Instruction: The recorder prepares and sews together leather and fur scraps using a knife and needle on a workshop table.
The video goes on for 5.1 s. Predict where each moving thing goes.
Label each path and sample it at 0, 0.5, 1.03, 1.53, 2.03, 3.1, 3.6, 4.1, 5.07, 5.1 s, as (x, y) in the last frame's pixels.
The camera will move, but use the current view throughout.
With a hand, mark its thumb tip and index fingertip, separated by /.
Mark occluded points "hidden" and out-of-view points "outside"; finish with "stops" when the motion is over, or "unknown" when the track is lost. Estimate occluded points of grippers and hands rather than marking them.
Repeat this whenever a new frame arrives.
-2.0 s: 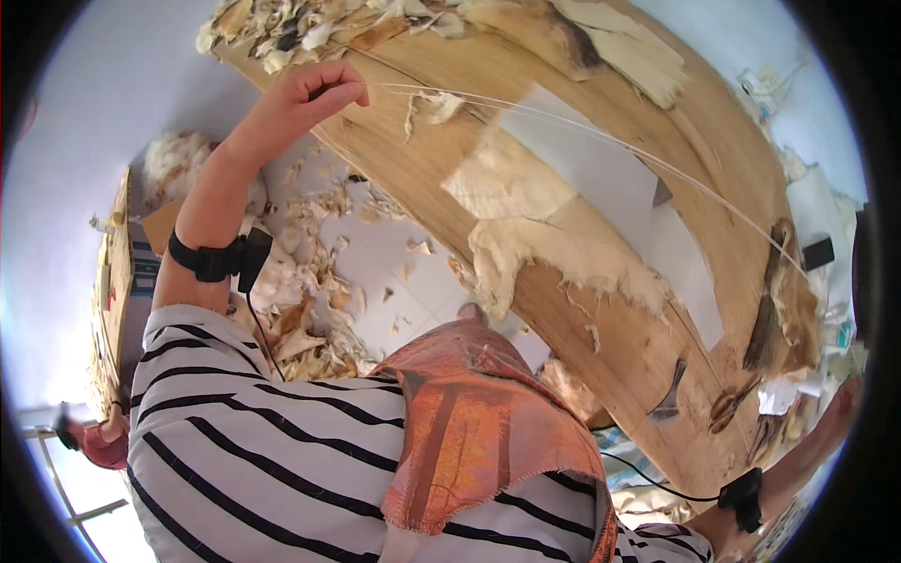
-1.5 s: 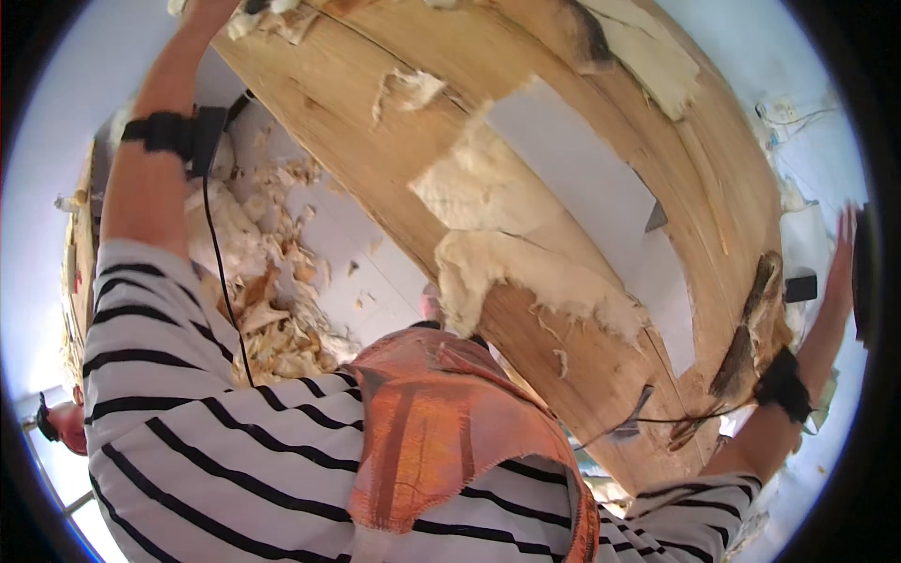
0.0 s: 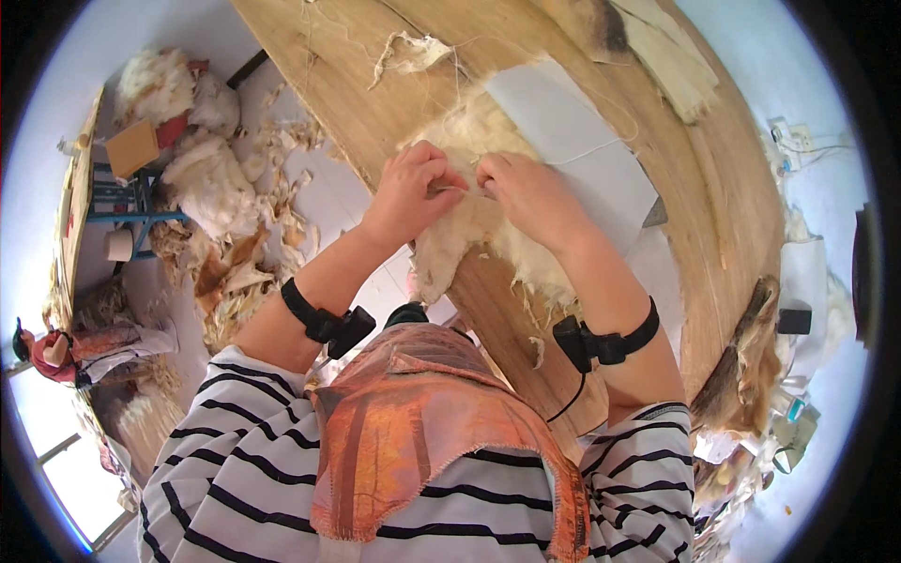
white thread with needle: (584, 152) (565, 145) (543, 140) (474, 89) (636, 258) (612, 284) (501, 201) (482, 256) (471, 231) (471, 229)
ragged cream fur strip: (481, 225) (473, 222) (477, 228) (535, 262) (504, 235) (503, 233) (493, 228) stops
left hand: (454, 194)/(455, 184) (456, 199)/(458, 191) (446, 193)/(454, 183) (444, 192)/(445, 176) (458, 194)/(458, 186) (461, 195)/(461, 187) (459, 195)/(459, 186) (460, 199)/(468, 167) (463, 188)/(463, 182) (462, 190)/(463, 185)
right hand: (486, 190)/(487, 183) (481, 197)/(481, 184) (476, 206)/(462, 196) (434, 200)/(436, 183) unknown

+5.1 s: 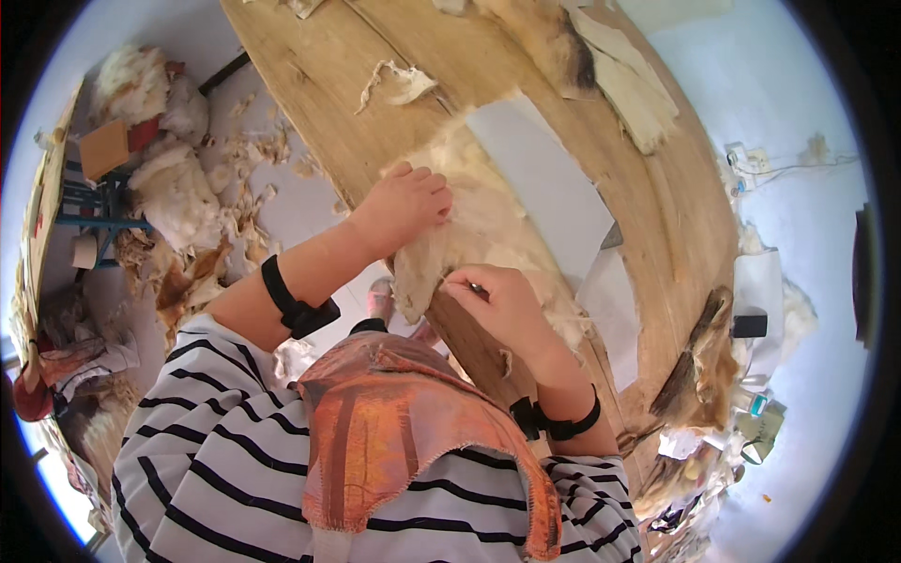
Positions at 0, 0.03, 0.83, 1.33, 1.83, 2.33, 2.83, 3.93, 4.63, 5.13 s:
white thread with needle: (445, 253) (445, 252) (446, 240) (460, 233) (445, 250) (526, 317) (589, 326) (663, 320) stops
ragged cream fur strip: (481, 246) (481, 246) (481, 246) (481, 246) (481, 246) (481, 246) (513, 287) (521, 300) (516, 297) (523, 293)
left hand: (437, 213)/(437, 208) (436, 215)/(437, 210) (442, 217)/(440, 208) (443, 222)/(446, 219) (432, 213)/(437, 207) (424, 238)/(436, 242) (482, 291)/(524, 239) (518, 276)/(525, 266) (524, 269)/(527, 260) (527, 263)/(526, 258)
right hand: (449, 292)/(449, 289) (453, 290)/(454, 287) (442, 278)/(443, 279) (463, 233)/(460, 232) (453, 315)/(450, 324) (554, 276)/(551, 282) (615, 317)/(621, 305) (544, 296)/(550, 289) (543, 282)/(551, 272) (554, 266)/(553, 261)

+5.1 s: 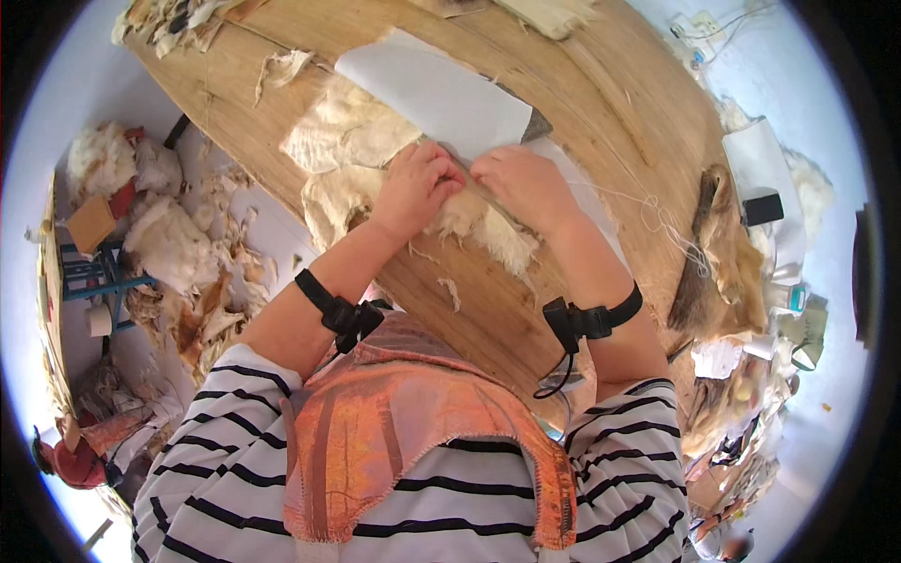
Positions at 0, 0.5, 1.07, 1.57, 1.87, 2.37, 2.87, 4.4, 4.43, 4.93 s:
white thread with needle: (642, 204) (642, 202) (646, 205) (639, 208) (637, 198) (584, 226) (499, 321) (487, 324) (487, 325) (504, 306)
ragged cream fur strip: (450, 214) (446, 216) (444, 224) (347, 195) (455, 218) (448, 217) (462, 224) stops
left hand: (455, 186)/(454, 181) (452, 185)/(450, 178) (440, 180)/(442, 172) (439, 182)/(443, 169) (453, 198)/(454, 179) (457, 193)/(459, 184) (461, 200)/(469, 186) (459, 195)/(464, 183) (459, 195)/(464, 184) (476, 215)/(482, 210)
right hand: (485, 179)/(484, 174) (470, 198)/(475, 174) (456, 200)/(454, 192) (442, 197)/(438, 191) (775, 237)/(767, 211) (488, 207)/(493, 195) (514, 403)/(510, 405) (455, 385)/(440, 378) (448, 388)/(431, 380) (483, 227)/(482, 209)

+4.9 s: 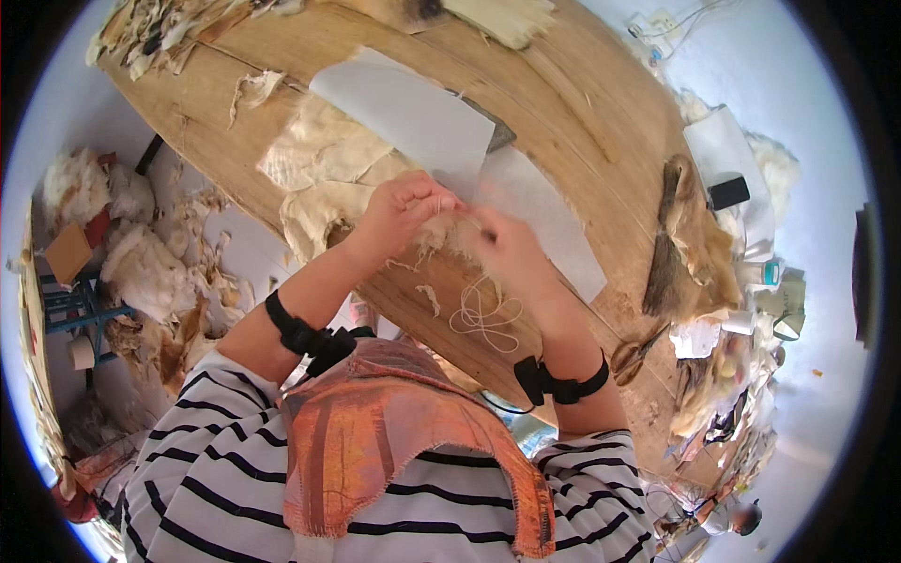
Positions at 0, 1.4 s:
left hand: (448, 223)/(454, 218) (418, 215)/(422, 223)
right hand: (456, 233)/(453, 217) (485, 293)/(483, 313)

